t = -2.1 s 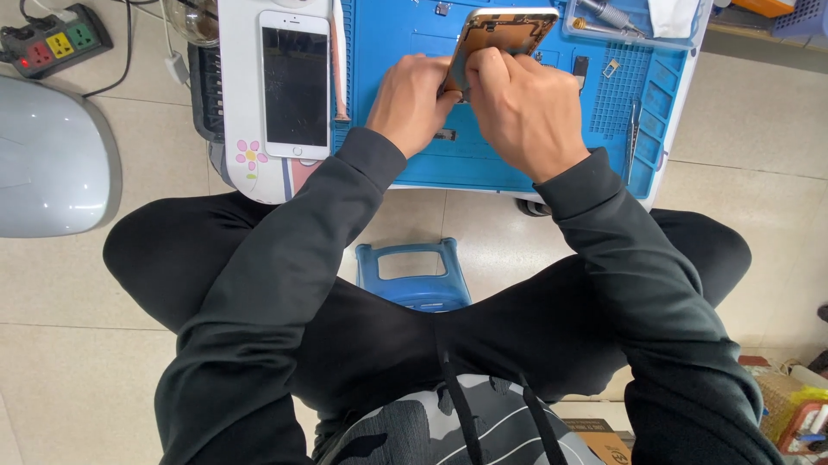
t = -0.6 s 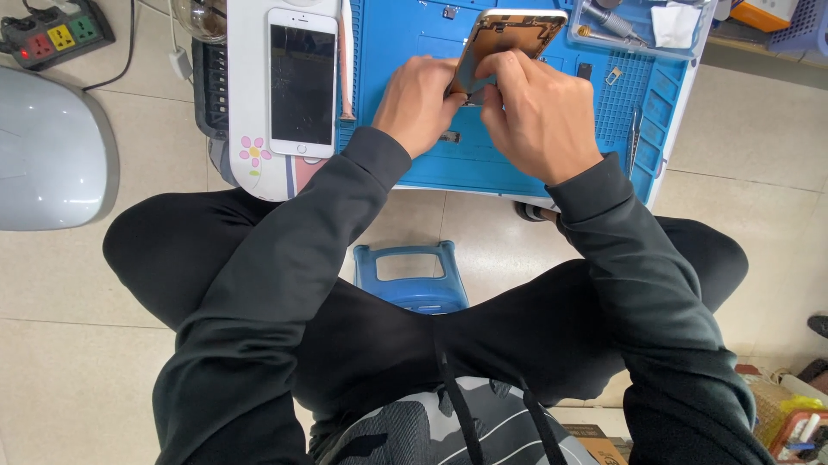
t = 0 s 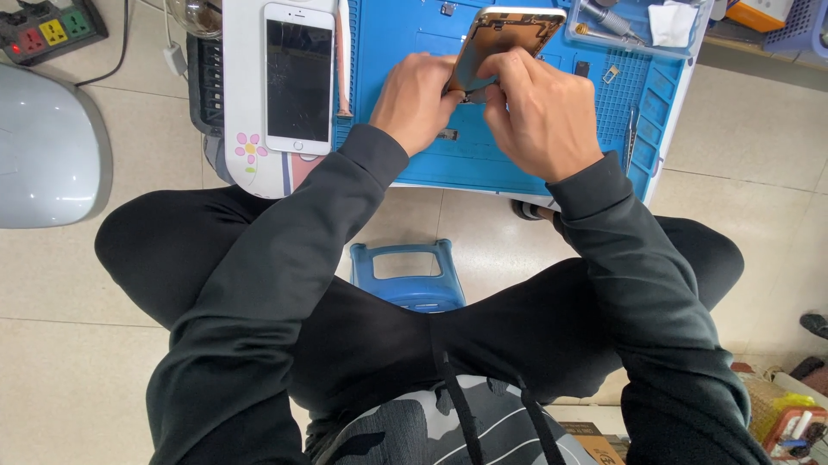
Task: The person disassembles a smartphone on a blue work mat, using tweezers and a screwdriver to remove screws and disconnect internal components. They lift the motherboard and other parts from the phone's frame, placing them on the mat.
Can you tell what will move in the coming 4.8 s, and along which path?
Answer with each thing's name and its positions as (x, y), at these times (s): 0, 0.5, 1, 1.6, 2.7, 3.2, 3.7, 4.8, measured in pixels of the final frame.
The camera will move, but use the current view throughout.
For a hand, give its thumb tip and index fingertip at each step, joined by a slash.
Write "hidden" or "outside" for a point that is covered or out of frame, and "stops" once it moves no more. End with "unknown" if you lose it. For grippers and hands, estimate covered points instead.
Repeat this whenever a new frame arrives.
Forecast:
silver precision screwdriver: (476, 93) (485, 95) (488, 118) (499, 122) hidden hidden (515, 118) (506, 115)
right hand: (498, 82)/(489, 75) (501, 92)/(494, 87) (510, 112)/(497, 113) (505, 130)/(503, 113) (496, 128)/(478, 111) (509, 130)/(477, 115) (514, 118)/(512, 104) (506, 120)/(503, 104)

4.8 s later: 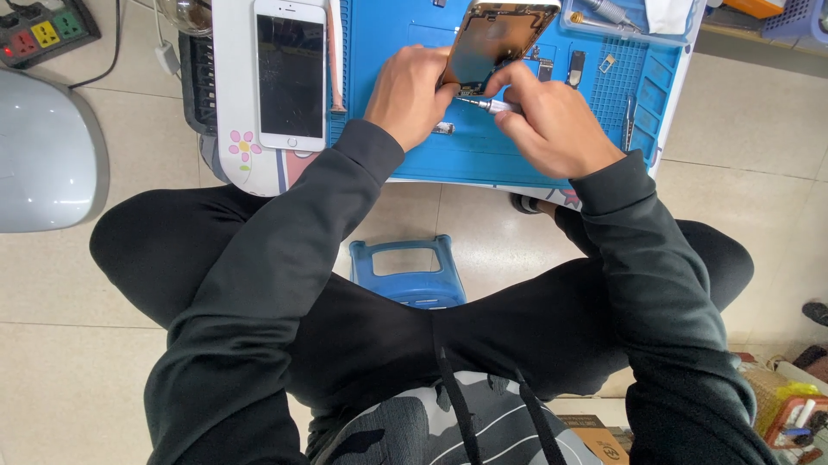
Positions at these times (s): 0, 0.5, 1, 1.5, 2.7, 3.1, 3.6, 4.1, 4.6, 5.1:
silver precision screwdriver: (499, 106) (515, 69) (515, 73) (513, 72) (512, 74) (512, 75) hidden hidden hidden hidden
left hand: (452, 82)/(451, 86) (454, 81)/(452, 86) (453, 82)/(455, 80) (449, 81)/(455, 80) (452, 81)/(459, 76) (450, 79)/(452, 82) (450, 80)/(457, 81) (447, 81)/(460, 74) (451, 78)/(466, 71) (448, 80)/(454, 82)
right hand: (499, 111)/(496, 96) (502, 83)/(498, 85) (499, 78)/(505, 71) (498, 75)/(508, 72) (492, 73)/(501, 66) (495, 70)/(500, 64) (498, 66)/(496, 59) (497, 75)/(480, 67) (478, 74)/(486, 62) (506, 82)/(492, 66)

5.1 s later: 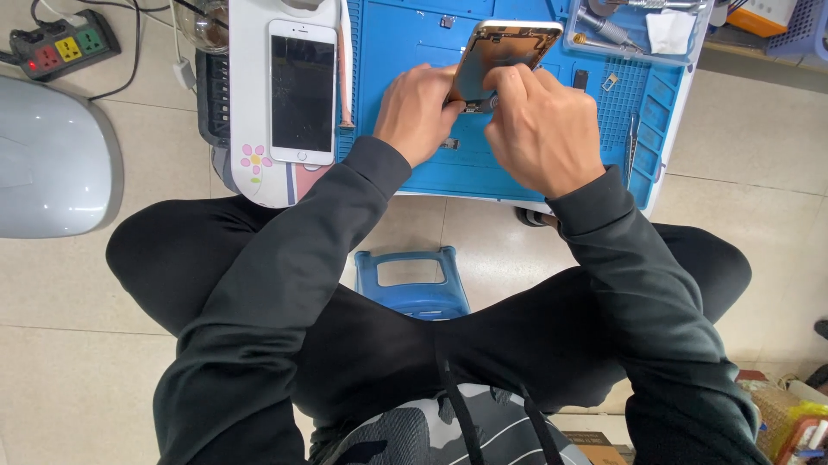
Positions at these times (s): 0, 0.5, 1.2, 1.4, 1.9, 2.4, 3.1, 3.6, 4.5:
silver precision screwdriver: hidden hidden (517, 102) (522, 100) (517, 108) (518, 115) (527, 128) (522, 134) (513, 145)
right hand: (511, 102)/(497, 87) (481, 93)/(490, 96) (502, 106)/(505, 99) (506, 104)/(508, 96) (511, 105)/(516, 104) (518, 110)/(525, 105) (513, 129)/(530, 127) (521, 133)/(494, 118) (511, 154)/(489, 121)

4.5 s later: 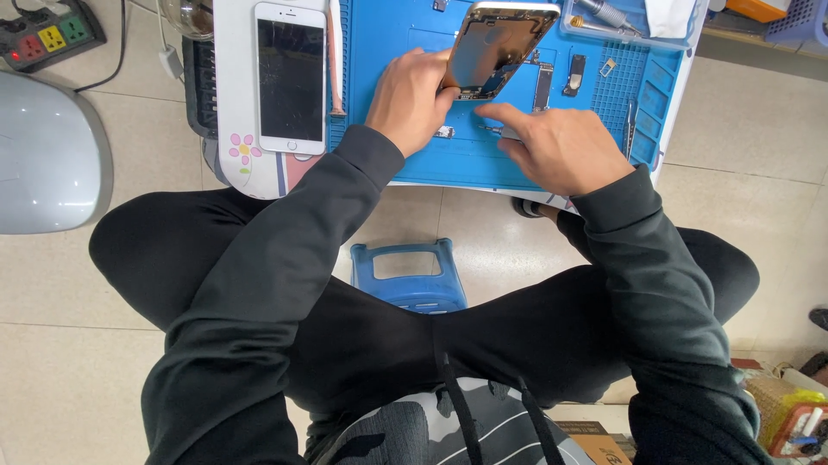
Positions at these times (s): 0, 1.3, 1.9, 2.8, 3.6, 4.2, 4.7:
gold phone housing: (498, 50) (494, 52) (496, 52) (511, 64) (457, 44) (474, 30) (487, 51)
silver precision screwdriver: (508, 132) (656, 7) (650, 14) stops
curved metal tweezers: (630, 129) (630, 129) (630, 129) (631, 154) (607, 91) (559, 112) (537, 119)
left hand: (453, 86)/(450, 88) (452, 86)/(464, 78) (450, 83)/(470, 69) (456, 97)/(454, 106) (413, 85)/(406, 94) (443, 77)/(442, 86) (442, 73)/(440, 88)
right hand: (507, 141)/(484, 108) (647, 12)/outside (650, 66)/(648, 72) (626, 127)/(623, 120) (536, 94)/(523, 92) (510, 113)/(502, 122) (494, 128)/(490, 118)

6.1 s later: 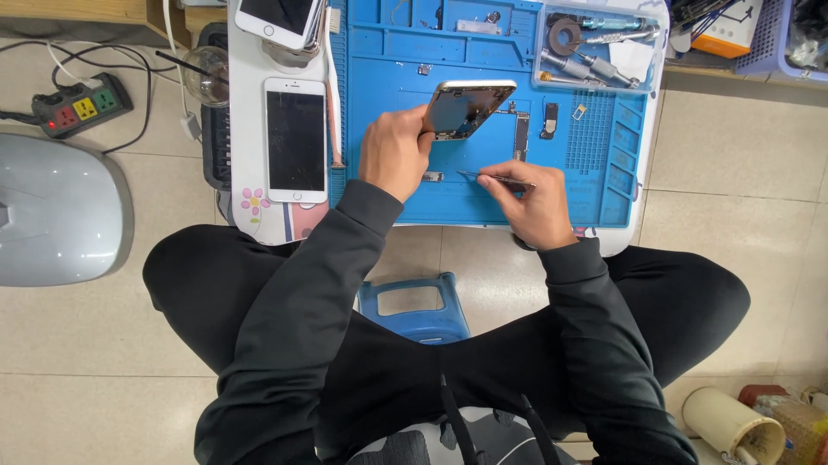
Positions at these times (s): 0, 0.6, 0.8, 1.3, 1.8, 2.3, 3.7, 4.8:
curved metal tweezers: (499, 180) (503, 210) (500, 209) (502, 208) (503, 171) (506, 169) (514, 208) (569, 153)
left hand: (427, 129)/(422, 142) (425, 132)/(432, 131) (425, 133)/(432, 131) (422, 132)/(429, 133) (429, 131)/(425, 143) (429, 131)/(424, 141) (426, 134)/(434, 129) (492, 167)/(490, 157)
right hand: (483, 178)/(479, 172) (486, 215)/(483, 207) (482, 213)/(480, 204) (483, 212)/(480, 203) (492, 168)/(488, 162) (488, 162)/(488, 159) (496, 212)/(495, 203) (544, 154)/(540, 137)

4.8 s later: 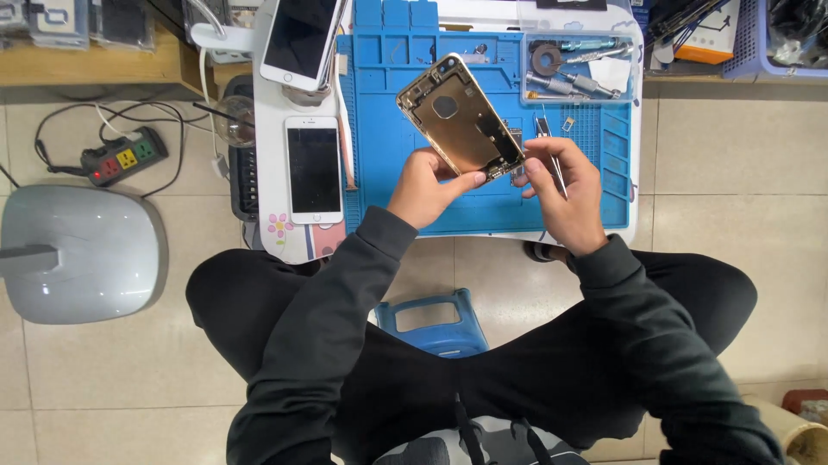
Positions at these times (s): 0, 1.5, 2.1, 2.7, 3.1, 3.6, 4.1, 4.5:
gold phone housing: (459, 120) (435, 149) (423, 151) stops
curved metal tweezers: (552, 158) (515, 132) (499, 127) (487, 132) stops
small black speaker module: hidden (484, 139) (457, 143) (459, 141) (465, 142) (459, 139) (468, 143) (468, 142)
left hand: (486, 176)/(484, 168) (468, 143)/(471, 137) (462, 146)/(458, 124) (462, 154)/(465, 134) (462, 149)/(464, 136) (461, 147)/(460, 144) stops
right hand: (531, 161)/(526, 146) (496, 128)/(486, 124) (479, 133)/(471, 124) (473, 167)/(470, 141) (476, 169)/(477, 138) (479, 181)/(480, 146) stops

